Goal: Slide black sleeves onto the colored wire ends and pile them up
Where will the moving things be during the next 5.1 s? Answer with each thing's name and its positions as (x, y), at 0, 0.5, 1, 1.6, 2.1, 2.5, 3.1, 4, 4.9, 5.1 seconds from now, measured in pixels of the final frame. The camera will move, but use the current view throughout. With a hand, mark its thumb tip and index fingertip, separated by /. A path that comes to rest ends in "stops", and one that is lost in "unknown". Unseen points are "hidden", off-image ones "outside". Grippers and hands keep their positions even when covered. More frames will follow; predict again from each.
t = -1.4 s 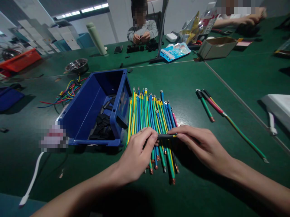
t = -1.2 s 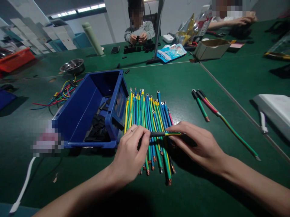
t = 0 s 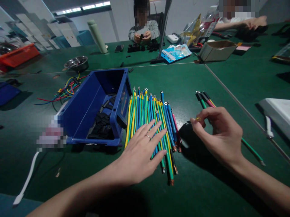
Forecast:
short yellow-green wire with black sleeve: (197, 120) (181, 123) (186, 119) (194, 103) (200, 102) (203, 100) stops
short blue wire with ring terminal: (159, 127) (159, 127) (159, 127) (159, 127) (159, 127) (159, 127) (159, 127) (164, 128) (165, 129) (168, 130)
right hand: (191, 121)/(199, 122) (175, 130)/(178, 128) (183, 125)/(183, 123) (189, 116)/(191, 107) (192, 113)/(198, 104) (187, 118)/(186, 106) (168, 152)/(161, 140) (170, 155)/(160, 134) (169, 151)/(162, 135) (174, 147)/(165, 135)

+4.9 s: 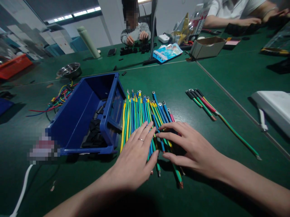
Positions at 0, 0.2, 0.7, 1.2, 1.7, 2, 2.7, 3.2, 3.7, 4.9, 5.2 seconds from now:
short blue wire with ring terminal: (159, 131) (162, 132) (161, 131) (161, 131) (161, 130) (160, 129) (182, 123) (192, 121) (183, 118) (179, 123) (180, 125)
bunch of colored wires: (150, 129) (149, 130) (150, 130) (149, 129) (149, 129) (149, 129) (151, 130) (151, 130) (148, 130) (146, 132) (145, 134)
right hand: (164, 154)/(157, 138) (168, 150)/(159, 138) (166, 151)/(159, 136) (168, 157)/(159, 138) (169, 157)/(160, 141) (166, 151)/(160, 141) (188, 118)/(179, 126) (181, 120)/(188, 129) (173, 129)/(172, 130) (175, 126)/(171, 117) (169, 133)/(171, 117)

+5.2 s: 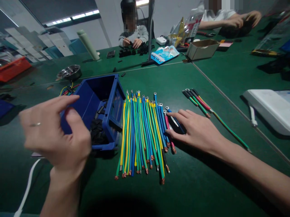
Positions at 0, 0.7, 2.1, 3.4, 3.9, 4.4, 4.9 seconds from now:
short blue wire with ring terminal: (177, 123) (175, 121) (183, 115) (173, 131) (165, 135) (167, 132) (168, 131)
black sleeve: hidden hidden (125, 123) (151, 132) (157, 137) (158, 134) (159, 134)
right hand: (167, 131)/(168, 115) (173, 124)/(169, 116) (179, 116)/(179, 115) (172, 132)/(170, 132) (169, 139)/(162, 132) (170, 136)/(164, 132) (175, 130)/(165, 123)

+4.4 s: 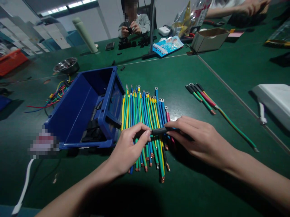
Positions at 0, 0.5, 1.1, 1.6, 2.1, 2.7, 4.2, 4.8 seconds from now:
left hand: (150, 131)/(151, 138) (150, 130)/(150, 138) (148, 130)/(149, 135) (149, 131)/(149, 138) (149, 130)/(150, 136) (149, 130)/(150, 137) (147, 131)/(148, 143) (145, 128)/(145, 142)
right hand: (172, 134)/(165, 129) (178, 126)/(166, 120) (178, 128)/(167, 123) (176, 128)/(167, 125) (173, 129)/(166, 123) (171, 134)/(165, 121) (171, 138)/(161, 129) (175, 132)/(164, 124)

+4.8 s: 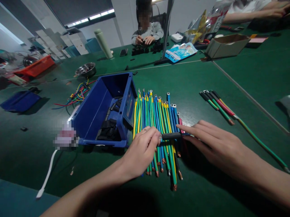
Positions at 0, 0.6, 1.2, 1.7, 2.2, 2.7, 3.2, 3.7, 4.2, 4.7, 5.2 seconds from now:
short blue wire with ring terminal: (182, 135) (183, 133) (184, 134) (184, 135) (183, 136) (182, 137) (183, 135) (184, 134) (184, 141) (183, 135) (183, 135)
left hand: (158, 133)/(158, 146) (160, 135)/(162, 146) (160, 134)/(163, 143) (159, 135)/(162, 142) (159, 136)/(167, 134) (158, 134)/(165, 135) (159, 135)/(165, 134) (161, 136)/(166, 139) (160, 136)/(165, 145) (160, 135)/(162, 144) (161, 136)/(160, 149)
right hand: (190, 139)/(178, 130) (189, 138)/(182, 134) (189, 138)/(183, 137) (192, 138)/(186, 141) (191, 139)/(183, 139) (190, 140)/(180, 138) (191, 140)/(180, 135) (193, 138)/(181, 134) (185, 147)/(181, 134) (187, 141)/(182, 138) (188, 138)/(187, 141)

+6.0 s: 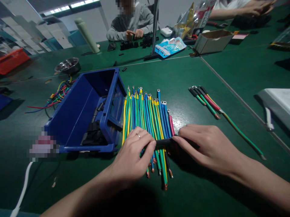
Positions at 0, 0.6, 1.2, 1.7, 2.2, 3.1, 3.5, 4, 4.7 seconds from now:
short blue wire with ring terminal: (174, 142) (175, 124) (187, 117) (184, 118) (184, 115) (196, 103) (200, 102) stops
black sleeve: (164, 143) (163, 124) (178, 110) (176, 110) (179, 105) (189, 95) (192, 95) stops
left hand: (153, 141)/(153, 153) (148, 134)/(150, 142) (161, 153)/(167, 135) unknown
right hand: (175, 139)/(185, 148) (184, 128)/(178, 127) (188, 120)/(192, 120) (187, 125)/(187, 121) (186, 123)/(185, 123) (193, 116)/(195, 108) (191, 115)/(197, 108) (174, 162)/(165, 117) (176, 158)/(165, 124)

